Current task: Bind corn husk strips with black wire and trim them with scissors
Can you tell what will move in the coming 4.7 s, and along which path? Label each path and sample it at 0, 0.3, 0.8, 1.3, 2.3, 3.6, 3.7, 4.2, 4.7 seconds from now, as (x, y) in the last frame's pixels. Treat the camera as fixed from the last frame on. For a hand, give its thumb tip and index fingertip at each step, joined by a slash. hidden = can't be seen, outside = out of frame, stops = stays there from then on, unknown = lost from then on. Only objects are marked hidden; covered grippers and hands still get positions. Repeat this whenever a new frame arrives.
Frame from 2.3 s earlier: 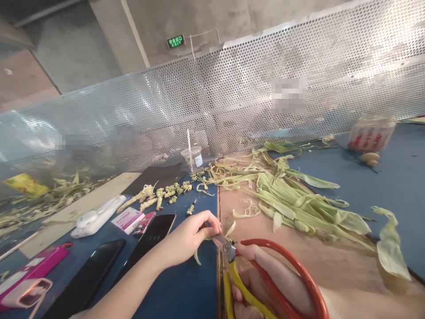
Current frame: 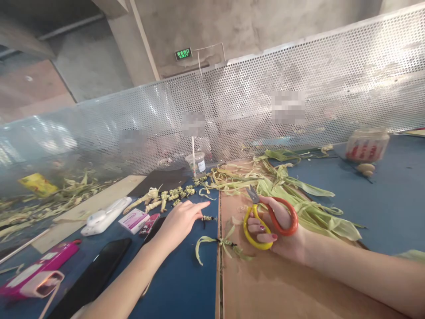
scissors with red and yellow handles: (264, 214) (264, 213) (266, 214) (264, 214) (258, 210) (253, 213) (254, 215) (248, 228) (248, 222)
wire-bound corn husk bundle: (221, 241) (221, 241) (221, 241) (221, 241) (235, 223) (203, 192) (197, 186) (194, 187) (203, 193)
left hand: (200, 214)/(210, 206) (203, 223)/(212, 226) (181, 237)/(182, 245) (184, 255)/(193, 246) (227, 216)/(234, 219) (205, 194)/(207, 191) (196, 189)/(196, 186) (193, 191)/(191, 189) (204, 198)/(202, 195)
right hand: (257, 199)/(260, 215) (258, 200)/(259, 214) (259, 200)/(261, 215) (261, 198)/(261, 215) (243, 219)/(250, 216) (243, 222)/(253, 219) (244, 224)/(251, 220) (241, 232)/(251, 233) (241, 226)/(254, 230)

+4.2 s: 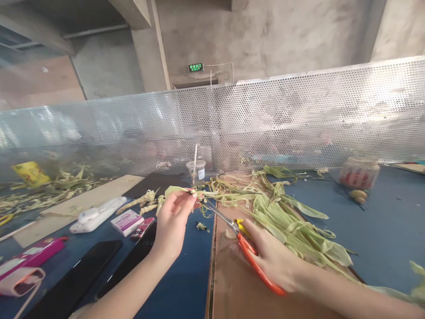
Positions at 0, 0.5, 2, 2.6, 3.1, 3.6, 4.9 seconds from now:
scissors with red and yellow handles: (244, 241) (245, 236) (247, 236) (247, 237) (248, 238) (249, 237) (250, 234)
wire-bound corn husk bundle: (195, 194) (203, 201) (205, 204) (205, 202) (205, 202) (205, 202) (203, 205)
left hand: (195, 199)/(193, 196) (205, 207)/(204, 203) (207, 210)/(204, 207) (207, 209)/(204, 204) (206, 209)/(204, 204) (205, 207)/(202, 203) (200, 203)/(198, 205)

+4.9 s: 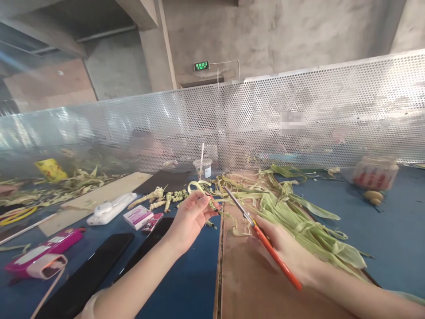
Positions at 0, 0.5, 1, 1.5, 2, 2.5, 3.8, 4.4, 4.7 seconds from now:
scissors with red and yellow handles: (258, 231) (256, 237) (255, 240) (255, 240) (256, 239) (256, 240) (255, 235) stops
wire-bound corn husk bundle: (211, 201) (203, 195) (212, 201) (215, 202) (215, 203) (215, 203) (222, 203) (222, 207) (222, 207)
left hand: (209, 199)/(207, 201) (203, 194)/(202, 197) (213, 203)/(209, 206) (216, 207)/(211, 209) (217, 207)/(212, 208) (216, 206)/(211, 207) (220, 208)/(218, 205) (222, 209)/(219, 208) (222, 209)/(219, 209)
right hand: (251, 239)/(262, 243) (253, 244)/(258, 246) (256, 251)/(258, 249) (256, 250)/(259, 248) (258, 251)/(261, 248) (262, 251)/(266, 250) (251, 238)/(257, 244) (254, 242)/(259, 245) (258, 244)/(259, 245)

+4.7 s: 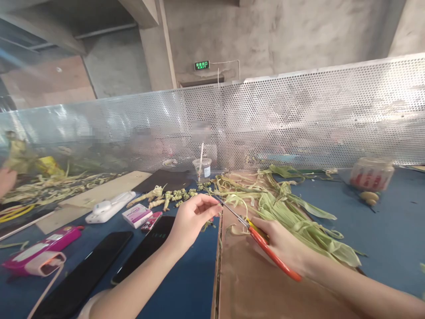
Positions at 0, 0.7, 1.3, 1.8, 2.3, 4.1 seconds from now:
scissors with red and yellow handles: (255, 233) (255, 235) (270, 217) (278, 228) stops
wire-bound corn husk bundle: (221, 206) (219, 208) (206, 195) stops
left hand: (222, 208)/(218, 207) (220, 207)/(217, 206) (205, 195)/(205, 193) (204, 196)/(205, 197) (204, 198)/(204, 198) (201, 196)/(199, 190)
right hand: (256, 243)/(257, 243) (258, 243)/(265, 245) (268, 217)/(276, 217) (236, 221)/(220, 217) (227, 220)/(227, 221) outside

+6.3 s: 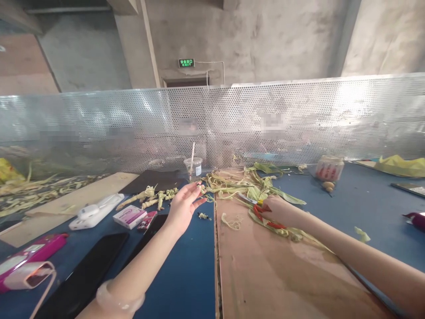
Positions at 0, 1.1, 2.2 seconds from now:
scissors with red and yellow handles: (266, 214) hidden (255, 205)

